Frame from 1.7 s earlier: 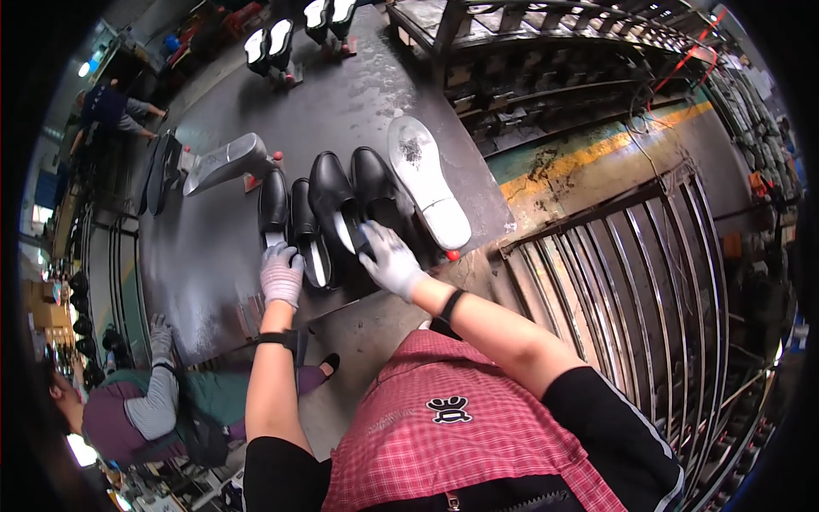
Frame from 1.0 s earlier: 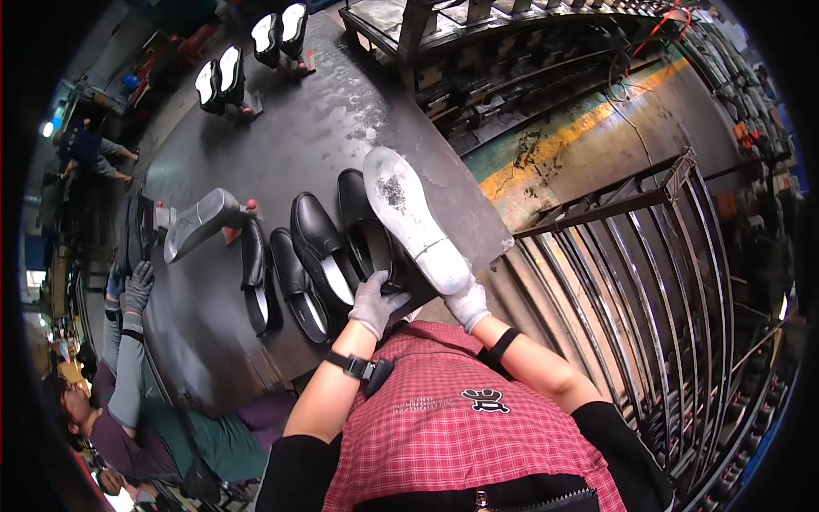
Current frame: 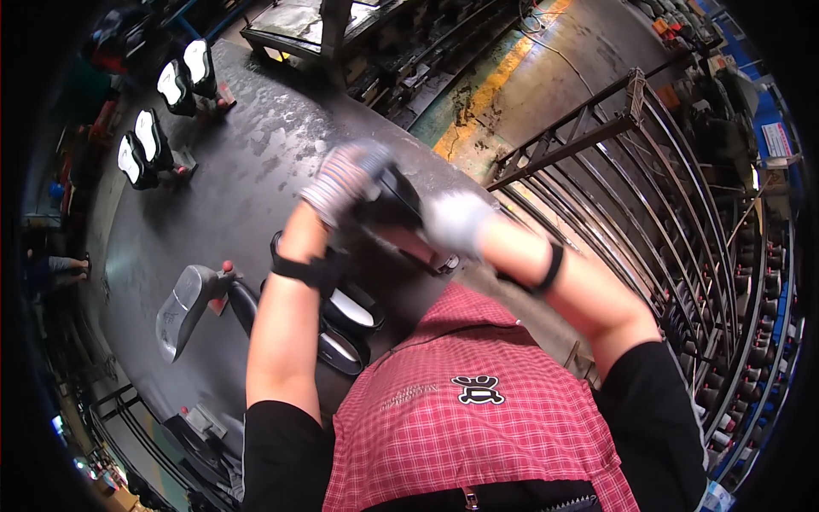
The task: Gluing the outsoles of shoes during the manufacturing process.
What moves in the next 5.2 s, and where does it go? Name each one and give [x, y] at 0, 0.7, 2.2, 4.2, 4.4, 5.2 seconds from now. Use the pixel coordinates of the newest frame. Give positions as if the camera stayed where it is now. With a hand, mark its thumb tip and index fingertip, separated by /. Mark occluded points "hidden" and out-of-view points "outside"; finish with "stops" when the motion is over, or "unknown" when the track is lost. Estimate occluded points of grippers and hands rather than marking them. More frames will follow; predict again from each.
black leather loafer: [390, 200] [401, 220] [229, 58] stops
black leather loafer: [351, 307] [351, 307] [351, 307] [395, 213] [418, 202] [263, 45]
metal shoe last: [188, 307] [188, 307] [409, 219] hidden hidden hidden
metal shoe last: hidden hidden hidden [151, 311] [151, 311] [191, 257]
left hand: [388, 159]/[388, 171] [307, 239]/[289, 233] [376, 328]/[383, 338] [440, 232]/[433, 206] [198, 276]/[203, 277] [233, 255]/[244, 234]
right hand: [434, 245]/[440, 233] [480, 275]/[481, 233] [458, 290]/[473, 222] [483, 226]/[461, 220] [470, 291]/[467, 250] [281, 251]/[234, 218]

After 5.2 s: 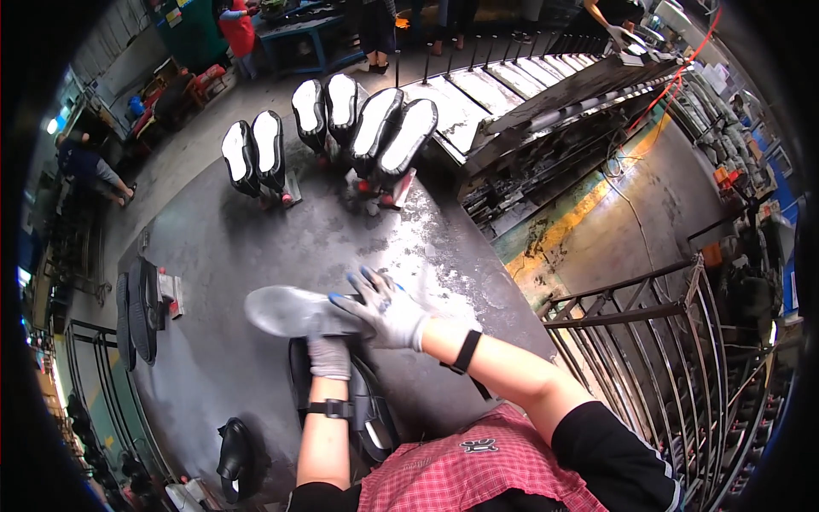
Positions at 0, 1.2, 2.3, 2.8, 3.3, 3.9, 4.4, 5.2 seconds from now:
black leather loafer: [369, 410] [346, 388] [452, 292] [483, 341] [498, 357] [351, 225] [321, 214] [321, 214]
black leather loafer: [299, 374] [299, 374] [299, 374] [299, 374] [299, 374] [299, 374] [311, 381] [398, 349]
metal shoe last: [305, 312] [487, 336] [489, 355] hidden hidden hidden hidden hidden
metal shoe last: hidden [235, 335] [235, 335] [235, 335] [235, 335] [291, 312] [461, 312] [484, 342]
left hand: [316, 311]/[333, 297] [351, 429]/[362, 439] [451, 265]/[450, 249] [544, 384]/[529, 378] [284, 334]/[286, 326] [253, 324]/[274, 304] [325, 383]/[302, 372] [356, 388]/[363, 376]
right hand: [374, 336]/[345, 289] [500, 395]/[504, 384] [466, 308]/[467, 294] [518, 392]/[526, 378] [504, 426]/[539, 382] [370, 300]/[397, 241] [490, 372]/[491, 318] [501, 398]/[508, 385]

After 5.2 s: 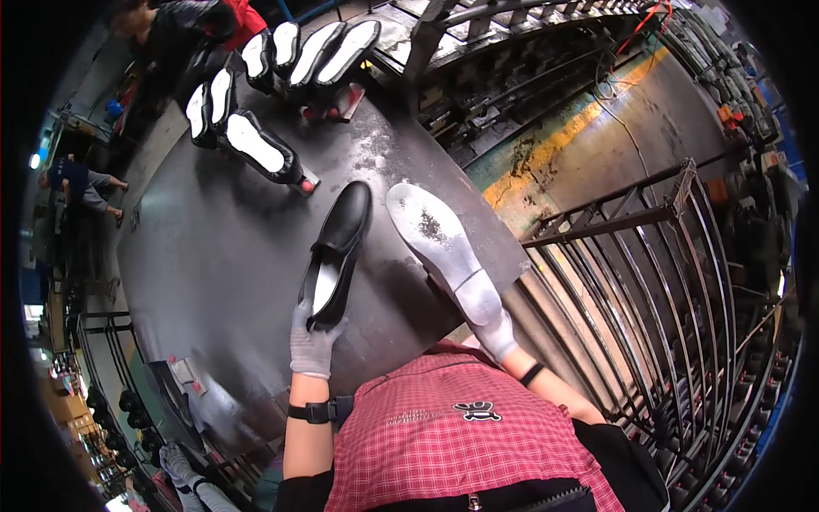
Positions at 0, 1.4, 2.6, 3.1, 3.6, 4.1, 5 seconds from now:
black leather loafer: [335, 256] [426, 237] [305, 124] [312, 118] stops
metal shoe last: hidden hidden [188, 290] [274, 244] [406, 214] hidden hidden
left hand: [302, 303]/[314, 294] [505, 285]/[494, 274] [172, 311]/[180, 298] [297, 255]/[312, 243] [375, 200]/[409, 206] [464, 275]/[461, 262] [637, 430]/[646, 425]
right hand: [474, 316]/[480, 302] [491, 309]/[501, 293] [332, 176]/[329, 136] [347, 284]/[303, 250] [402, 270]/[393, 214] [541, 388]/[559, 361] [639, 438]/[653, 435]

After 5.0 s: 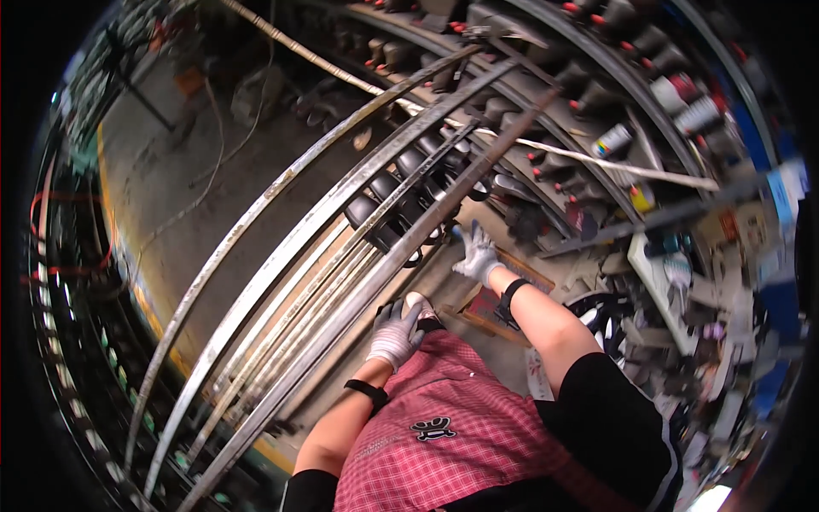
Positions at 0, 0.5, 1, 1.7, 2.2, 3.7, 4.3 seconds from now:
black leather loafer: hidden [436, 163] [359, 372] outside outside outside outside
black leather loafer: hidden [416, 187] [368, 401] outside outside stops
black leather loafer: [394, 198] [386, 212] [371, 453] outside outside stops
black leather loafer: [375, 225] [362, 239] [376, 472] outside outside stops
left hand: [420, 333]/[416, 303] [444, 283]/[432, 274] [423, 449]/[412, 455] outside outside outside outside
right hand: [457, 268]/[458, 228] [446, 225]/[448, 216] [430, 396]/[410, 383] outside outside outside outside

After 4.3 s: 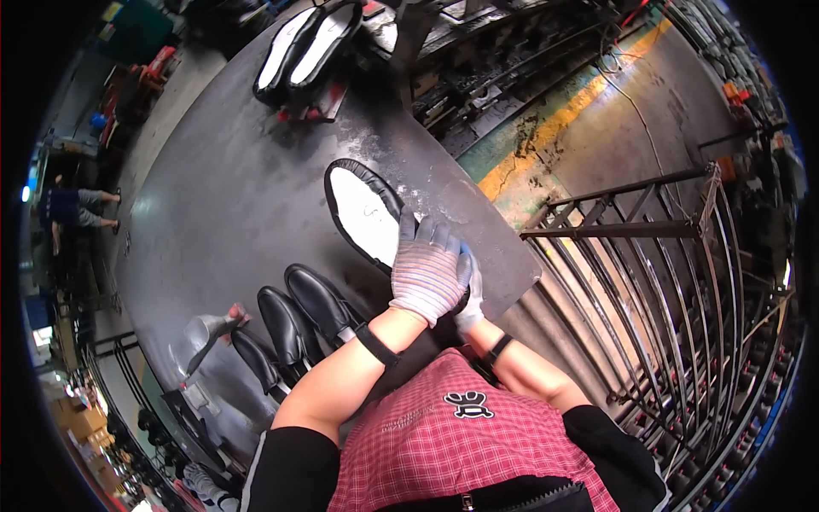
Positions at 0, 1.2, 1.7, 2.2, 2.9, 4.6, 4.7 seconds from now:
black leather loafer: [371, 218] [209, 138] stops
black leather loafer: [325, 305] [325, 305] [325, 305] [325, 305] [346, 298] [433, 249] [426, 250]
metal shoe last: [205, 339] [209, 339] [303, 233] [424, 233] [453, 255] hidden hidden
left hand: [465, 254]/[451, 241] [188, 353]/[197, 335] [316, 238]/[325, 221] [409, 310]/[422, 322] [355, 342]/[356, 333] [520, 306]/[507, 292] [498, 311]/[499, 286]
right hand: [458, 264]/[460, 249] [288, 233]/[285, 183] [365, 277]/[333, 224] [462, 318]/[484, 249] [483, 331]/[487, 322] [475, 306]/[477, 287] [504, 295]/[491, 279]

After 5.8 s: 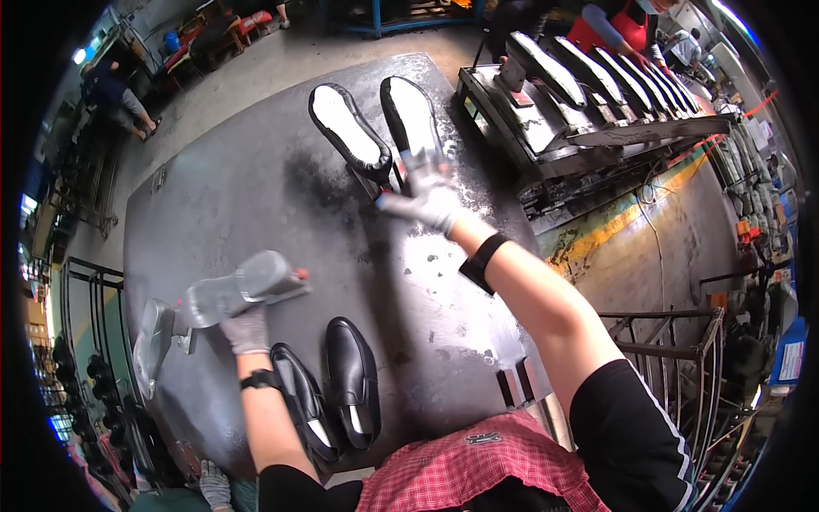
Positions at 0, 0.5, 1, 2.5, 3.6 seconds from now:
black leather loafer: [352, 381] [352, 381] [340, 356] [530, 349] [389, 224]
metal shoe last: [239, 289] [530, 352] [561, 373] hidden hidden
left hand: [217, 298]/[229, 279] [399, 405]/[423, 418] [338, 408]/[355, 410] [565, 374]/[554, 367] [367, 248]/[380, 234]
right hand: [390, 206]/[404, 154] [515, 369]/[514, 324] [524, 405]/[543, 381] [548, 410]/[561, 389] [429, 309]/[442, 258]

